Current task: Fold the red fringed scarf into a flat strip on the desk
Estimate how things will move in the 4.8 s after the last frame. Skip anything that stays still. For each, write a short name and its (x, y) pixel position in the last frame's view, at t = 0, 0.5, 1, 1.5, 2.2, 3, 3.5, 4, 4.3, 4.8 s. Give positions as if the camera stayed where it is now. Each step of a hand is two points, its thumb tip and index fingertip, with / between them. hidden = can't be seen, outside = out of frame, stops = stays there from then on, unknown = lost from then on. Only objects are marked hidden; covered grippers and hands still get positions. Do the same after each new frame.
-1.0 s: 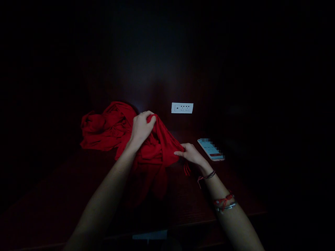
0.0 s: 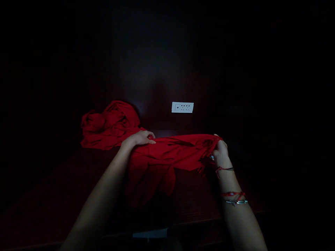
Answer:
red fringed scarf: (160, 157) (162, 161) (170, 162) (173, 152) (184, 143) (168, 153) (167, 115) (152, 139) (156, 153) (158, 147)
left hand: (155, 142)/(155, 140) (174, 136)/(171, 140) (172, 152)/(166, 152) (165, 115)/(168, 118) (148, 129)/(148, 129) (160, 121)/(161, 116) (88, 100)/(90, 96) (34, 103)/(30, 99) (66, 140)/(69, 140) (75, 122)/(84, 118)
right hand: (210, 135)/(209, 132) (183, 140)/(180, 139) (217, 116)/(213, 116) (198, 121)/(195, 113) (232, 88)/(225, 92) (170, 122)/(170, 122) (218, 46)/(214, 57) (205, 94)/(205, 96) (203, 115)/(205, 115) (206, 119)/(209, 120)

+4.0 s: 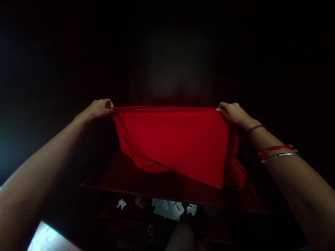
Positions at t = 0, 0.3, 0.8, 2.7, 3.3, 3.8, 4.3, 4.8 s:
red fringed scarf: (175, 139) (176, 150) (178, 146) (163, 113) (161, 146) (154, 145) (166, 140) (163, 146)
left hand: (116, 113)/(114, 111) (124, 134)/(124, 134) (131, 124)/(134, 121) unknown
right hand: (217, 109)/(219, 110) (216, 124)/(219, 124) (221, 128)/(223, 129) (281, 73)/(273, 74) (202, 138)/(201, 140) (195, 135)/(193, 136) (206, 137)/(206, 139) (209, 132)/(210, 134)

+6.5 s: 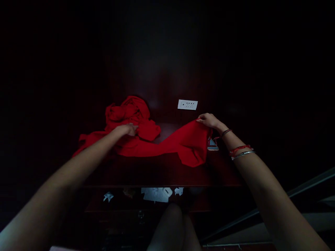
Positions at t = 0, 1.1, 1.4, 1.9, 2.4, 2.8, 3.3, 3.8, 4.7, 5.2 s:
red fringed scarf: (141, 148) (142, 137) (140, 139) (147, 138) (141, 137) (143, 143) (146, 123) (145, 147) (133, 145) (134, 147)
left hand: (142, 128)/(141, 124) (153, 150)/(155, 145) (152, 150)/(154, 149) (117, 108)/(119, 111) (94, 89)/(95, 90) (109, 105)/(104, 107) (80, 95)/(80, 93) (115, 104)/(111, 106) (116, 137)/(115, 134) (132, 142)/(134, 139)
right hand: (197, 121)/(197, 123) (216, 100)/(216, 102) (217, 104)/(216, 107) (218, 122)/(218, 124) (222, 121)/(224, 122) (215, 125)/(218, 128) unknown

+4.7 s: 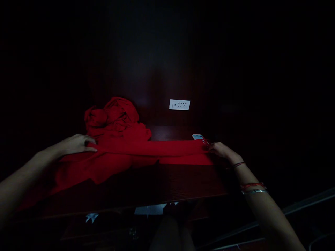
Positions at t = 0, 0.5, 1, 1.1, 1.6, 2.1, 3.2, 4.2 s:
red fringed scarf: (118, 155) (119, 158) (113, 155) (112, 155) (113, 155) (112, 153) (128, 138) (117, 144)
left hand: (97, 146)/(96, 143) (116, 152)/(119, 147) (162, 143)/(162, 140) (161, 143)/(161, 142) (154, 139)/(155, 139) (153, 132)/(152, 133) (135, 116)/(132, 118) (158, 137)/(161, 133)

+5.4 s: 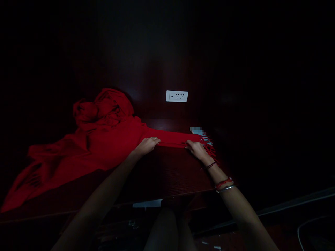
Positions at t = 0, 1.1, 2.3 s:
right hand: (187, 147)/(186, 145) (206, 143)/(201, 143) (218, 132)/(214, 134)

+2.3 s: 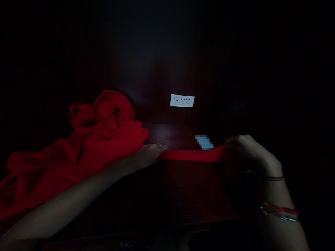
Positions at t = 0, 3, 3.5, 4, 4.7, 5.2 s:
red fringed scarf: (102, 153) (115, 134) (109, 129) (109, 162) (104, 169) (104, 169)
left hand: (156, 151)/(165, 148) (114, 113)/(112, 113) (105, 108)/(103, 106) unknown
right hand: (230, 144)/(225, 146) (220, 116)/(218, 117) (223, 114)/(220, 113) (231, 163)/(226, 162) (174, 161)/(174, 150) unknown

